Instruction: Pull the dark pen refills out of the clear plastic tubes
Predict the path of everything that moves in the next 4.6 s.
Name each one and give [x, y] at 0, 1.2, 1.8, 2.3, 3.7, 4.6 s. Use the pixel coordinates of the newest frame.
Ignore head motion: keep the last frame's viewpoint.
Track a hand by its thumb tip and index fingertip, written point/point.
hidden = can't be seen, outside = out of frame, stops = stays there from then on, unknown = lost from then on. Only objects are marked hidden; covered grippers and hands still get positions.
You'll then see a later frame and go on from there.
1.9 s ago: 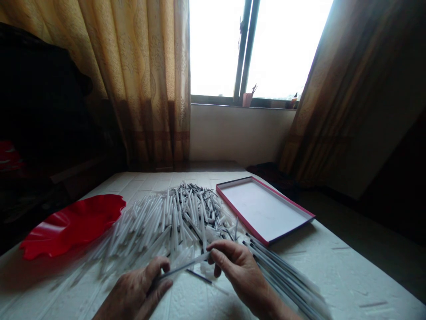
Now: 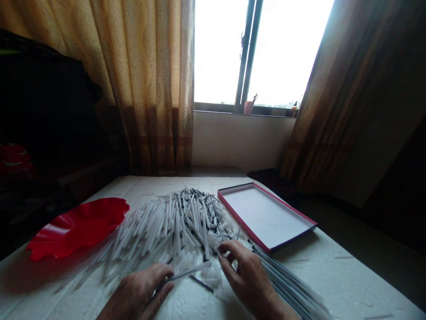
clear plastic pen tube: [184, 273] [178, 255] [169, 250] [176, 273] [160, 283] hidden
dark pen refill: [187, 272] [205, 246] [218, 251] [229, 255] stops
left hand: [171, 283]/[175, 281] [163, 265]/[161, 259] [157, 252]/[154, 251] [160, 261]/[159, 263] [164, 284]/[146, 309] [160, 275]/[172, 263]
right hand: [221, 255]/[218, 257] [233, 231]/[231, 238] [219, 258]/[215, 259] [200, 295]/[199, 298] [216, 275]/[216, 279] [241, 235]/[235, 236]

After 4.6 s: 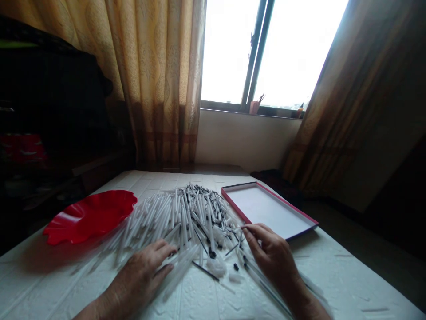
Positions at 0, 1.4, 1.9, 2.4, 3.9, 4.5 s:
clear plastic pen tube: hidden [196, 267] [198, 264] [195, 263] [194, 260] [197, 256]
dark pen refill: hidden [195, 266] [197, 265] [194, 264] [195, 259] [198, 256]
right hand: [246, 229]/[239, 230] [212, 249]/[210, 252] [222, 243]/[216, 247] [225, 241]/[218, 244] [225, 241]/[219, 247] [226, 240]/[219, 242]

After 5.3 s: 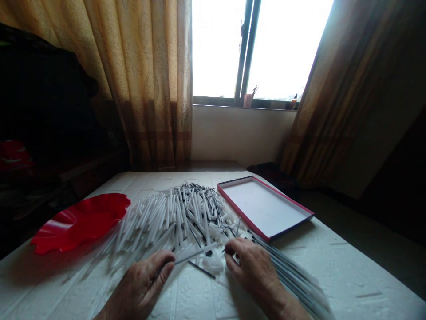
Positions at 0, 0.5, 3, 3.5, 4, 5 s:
dark pen refill: [192, 254] [195, 257] [229, 244] [229, 244] [229, 244] hidden
right hand: [231, 253]/[226, 255] [225, 247]/[218, 248] [203, 319]/outside [233, 258]/[233, 262] [260, 246]/[255, 251] [278, 285]/[267, 283]

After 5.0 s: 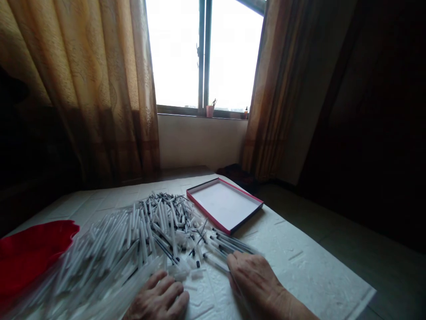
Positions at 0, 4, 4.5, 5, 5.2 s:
right hand: [238, 272]/[230, 274] [183, 255]/[186, 243] stops

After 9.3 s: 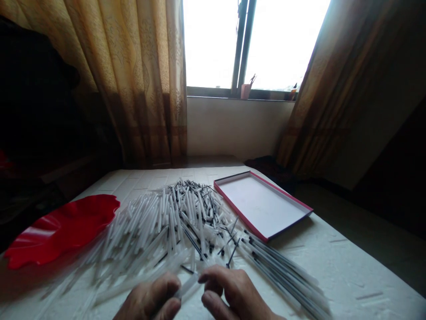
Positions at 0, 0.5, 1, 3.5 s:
clear plastic pen tube: [188, 286] [192, 298] [165, 301] hidden
right hand: [202, 299]/[197, 286] [204, 295]/outside [218, 286]/[210, 279] [253, 239]/[249, 242]

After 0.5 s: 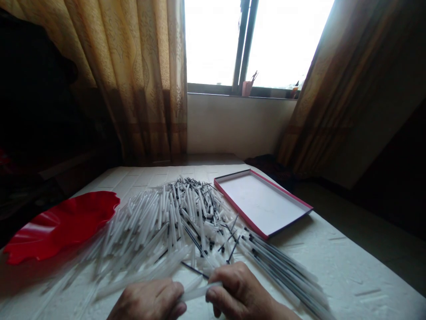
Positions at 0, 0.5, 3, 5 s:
clear plastic pen tube: [193, 293] [166, 296] hidden hidden
right hand: [204, 290]/[210, 316] [219, 282]/[211, 276] [253, 236]/[249, 239] unknown

